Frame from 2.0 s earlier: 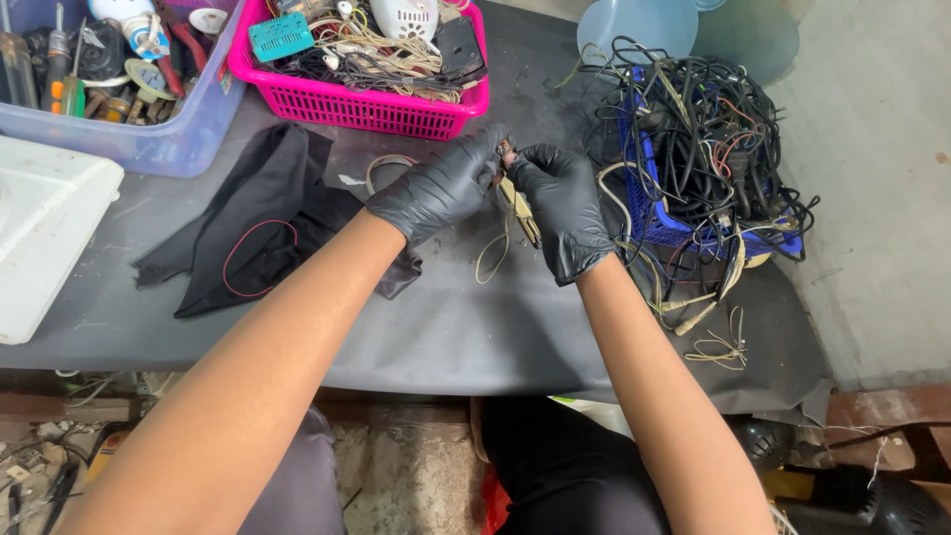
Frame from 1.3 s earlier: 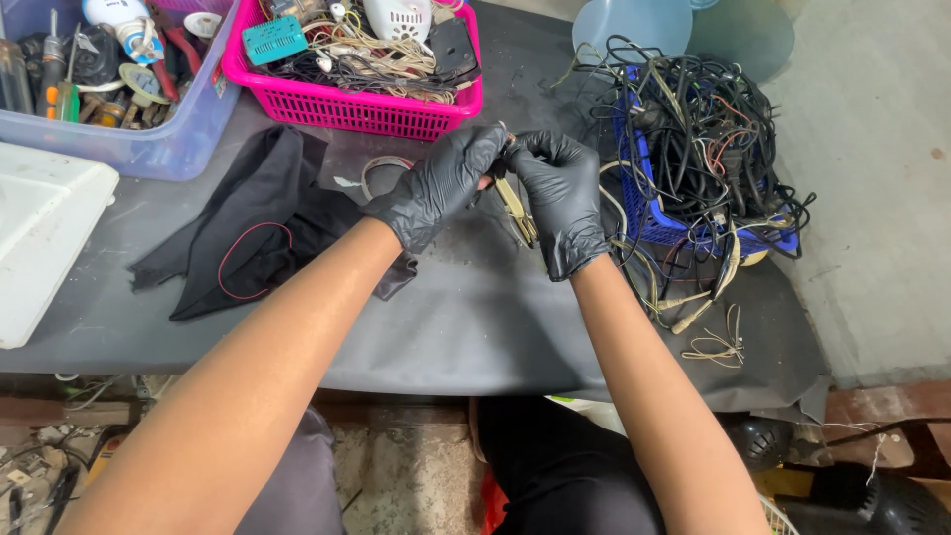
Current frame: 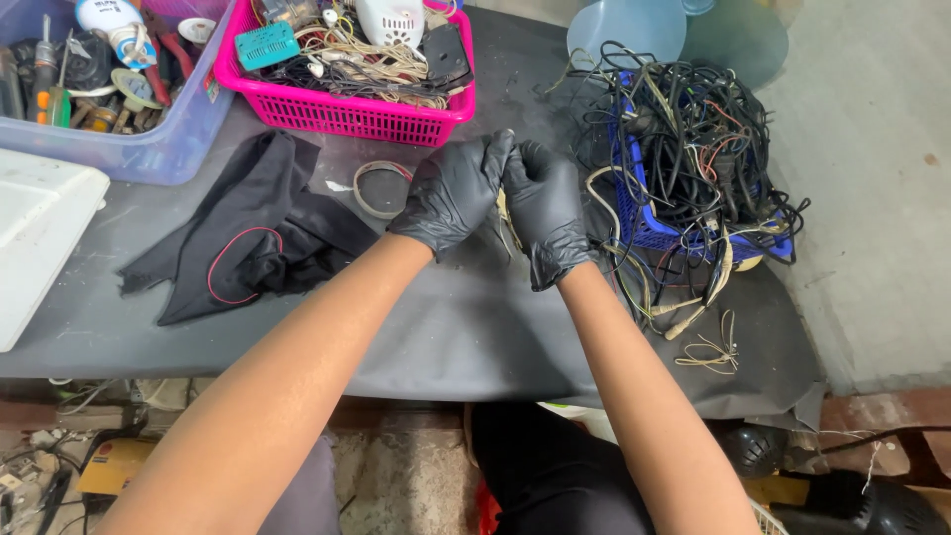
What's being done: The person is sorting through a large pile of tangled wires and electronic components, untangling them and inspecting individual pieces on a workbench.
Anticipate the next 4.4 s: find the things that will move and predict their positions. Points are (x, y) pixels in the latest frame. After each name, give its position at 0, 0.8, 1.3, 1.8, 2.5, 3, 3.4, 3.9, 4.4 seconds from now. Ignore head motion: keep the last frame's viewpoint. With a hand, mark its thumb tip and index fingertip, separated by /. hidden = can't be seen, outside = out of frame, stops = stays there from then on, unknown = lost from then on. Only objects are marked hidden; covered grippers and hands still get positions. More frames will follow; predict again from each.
narrow circuit board with pale cables: (496, 146) (484, 159) (501, 152) (481, 169) (491, 164) (504, 153) (506, 155) (500, 152) (496, 153)
left hand: (514, 138)/(493, 172) (484, 136)/(487, 156) (498, 172)/(515, 156) (484, 164)/(494, 161) (517, 148)/(513, 165) (513, 169)/(500, 168) (500, 173)/(495, 172) (509, 166)/(497, 170) (502, 152)/(486, 169)
right hand: (513, 157)/(501, 165) (495, 152)/(486, 160) (494, 146)/(491, 156) (503, 151)/(501, 156) (507, 153)/(506, 161) (514, 155)/(509, 166) (508, 153)/(502, 164) (504, 149)/(500, 163) (507, 163)/(503, 179)

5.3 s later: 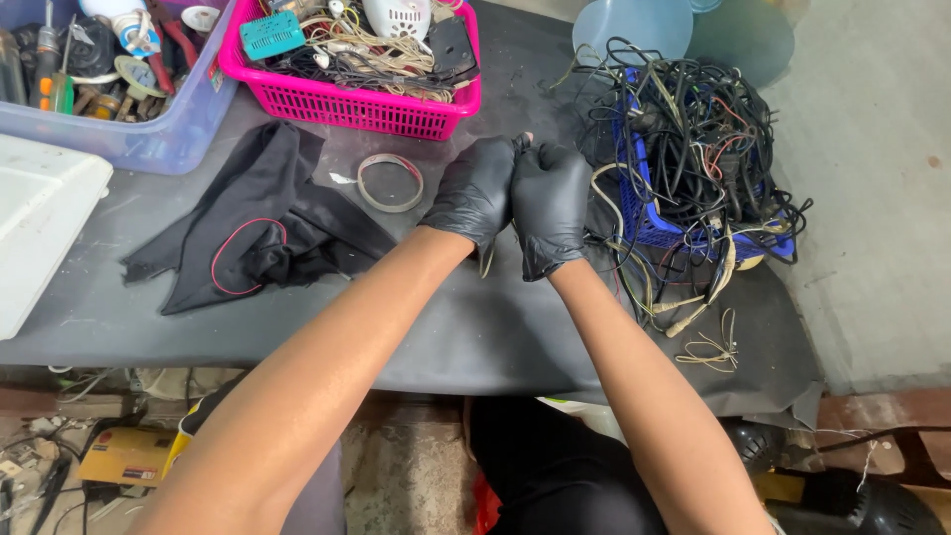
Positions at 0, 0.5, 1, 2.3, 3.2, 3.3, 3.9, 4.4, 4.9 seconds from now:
narrow circuit board with pale cables: (523, 141) (502, 148) (489, 137) (488, 141) (486, 140) (490, 140) (499, 138) stops
left hand: (520, 157)/(513, 178) (503, 120)/(498, 163) (482, 105)/(491, 145) (494, 121)/(484, 165) (485, 102)/(496, 139) (489, 108)/(498, 142) (512, 112)/(510, 145) (503, 160)/(504, 133) (491, 156)/(496, 148)
right hand: (531, 149)/(519, 169) (545, 146)/(529, 159) (505, 145)/(523, 109) (491, 140)/(486, 162) (487, 150)/(497, 152) (472, 142)/(481, 146) (484, 136)/(488, 144) (480, 139)/(485, 145) (498, 132)/(507, 137)

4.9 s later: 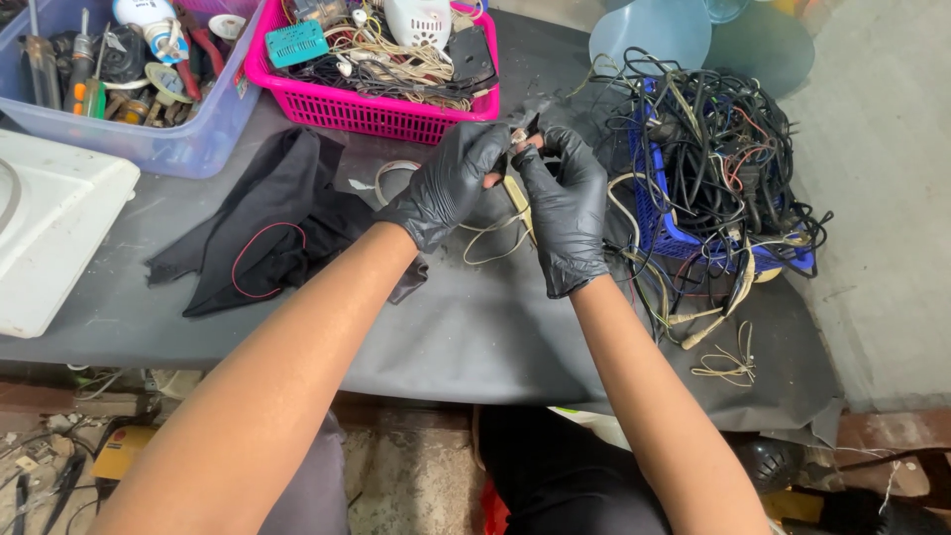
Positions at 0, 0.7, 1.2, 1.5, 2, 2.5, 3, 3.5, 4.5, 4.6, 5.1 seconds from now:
narrow circuit board with pale cables: (517, 141) (515, 154) (517, 159) (519, 151) (514, 150) (519, 140) (526, 142) (542, 149) (521, 149) (526, 147) (450, 61)
left hand: (508, 160)/(514, 152) (505, 155)/(524, 152) (520, 164)/(536, 153) (520, 150)/(523, 153) (507, 150)/(509, 148) (521, 134)/(506, 159) (530, 134)/(514, 169) (517, 155)/(521, 148) (524, 174)/(527, 170) (534, 172)/(536, 162) (429, 86)/(455, 61)
right hand: (517, 136)/(526, 141) (512, 157)/(522, 154) (512, 159)/(519, 156) (517, 152)/(519, 152) (519, 145)/(511, 153) (515, 144)/(503, 148) (532, 142)/(523, 175) (568, 140)/(563, 117) (496, 187)/(558, 114) (484, 188)/(519, 145) (524, 181)/(521, 157)

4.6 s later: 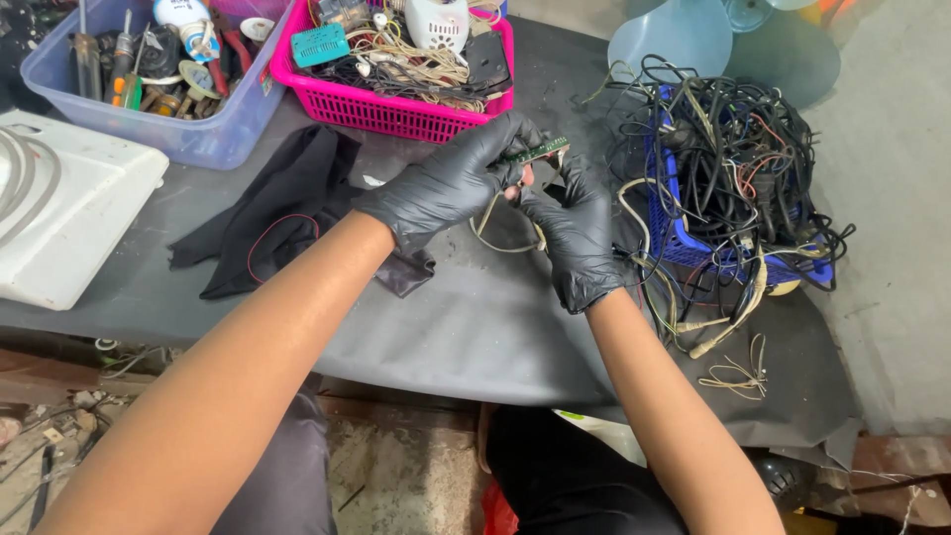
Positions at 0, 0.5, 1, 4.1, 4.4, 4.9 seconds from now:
narrow circuit board with pale cables: (535, 153) (463, 68) (407, 81) hidden hidden hidden
thin red wire: (756, 171) (756, 171) (756, 171) (756, 171) (756, 171) (773, 143)
left hand: (541, 177)/(543, 168) (442, 92)/(466, 68) (404, 102)/(422, 53) unknown
right hand: (493, 192)/(530, 151) (532, 186)/(531, 163) (565, 169)/(559, 194) (484, 230)/(501, 190) (567, 204)/(591, 162) (735, 199)/(717, 165)

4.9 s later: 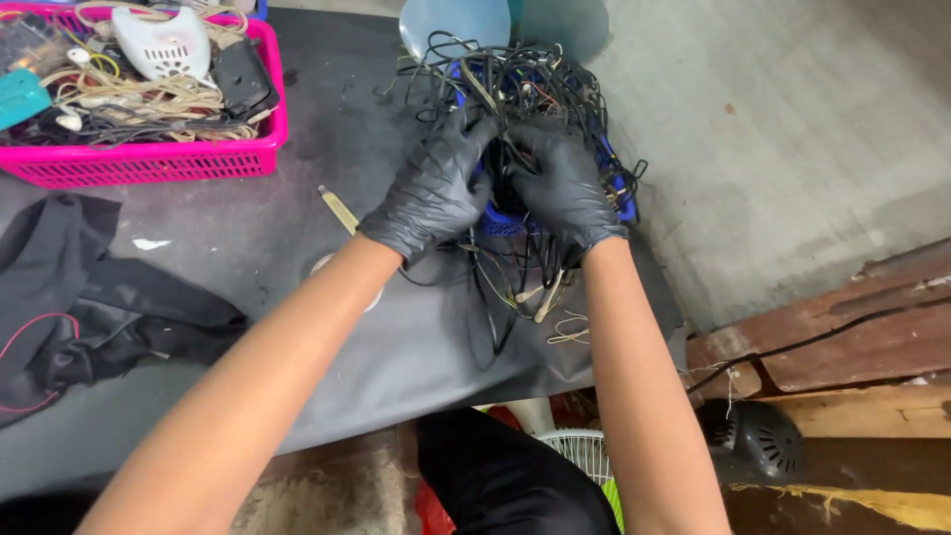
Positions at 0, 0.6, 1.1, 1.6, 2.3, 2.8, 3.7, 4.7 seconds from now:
thin red wire: (535, 116) (529, 74) (430, 79) (343, 53) (256, 93) (272, 191) (266, 230) (235, 184)
thin white wire: hidden (564, 33) (410, 26) (382, 89) (268, 165) (285, 235) (266, 221) (317, 173)
left hand: (481, 174)/(503, 119) (544, 150)/(495, 44) (436, 67)/(446, 76) (281, 4)/(305, 30) (243, 58)/(267, 64) (289, 175)/(298, 158) (232, 209)/(257, 193) (193, 164)/(200, 157)
right hand: (521, 172)/(496, 144) (540, 53)/(539, 39) (443, 158)/(486, 66) (484, 153)/(514, 91) (426, 100)/(480, 84) (281, 173)/(293, 167) (304, 203)/(308, 189) (372, 131)/(359, 140)

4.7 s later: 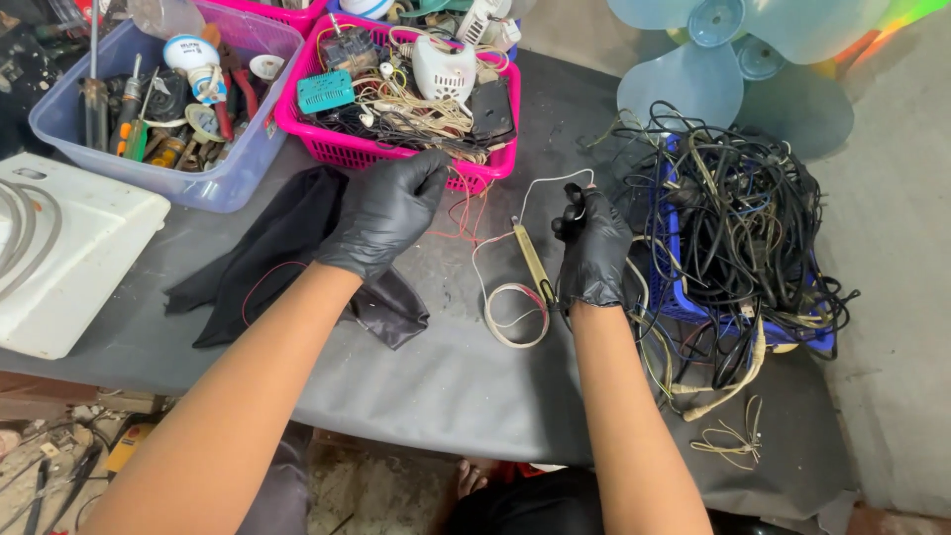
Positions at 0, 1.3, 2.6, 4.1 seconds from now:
thin red wire: (468, 205) (340, 185) stops
thin white wire: (523, 208) (513, 158) (457, 137) (475, 151)
left hand: (444, 179)/(448, 174) (480, 174)/(484, 171) (416, 147)/(430, 146) (457, 202)/(468, 146)
right hand: (589, 187)/(572, 191) (582, 181)/(578, 184) (484, 191)/(487, 178) (472, 189)/(459, 216)

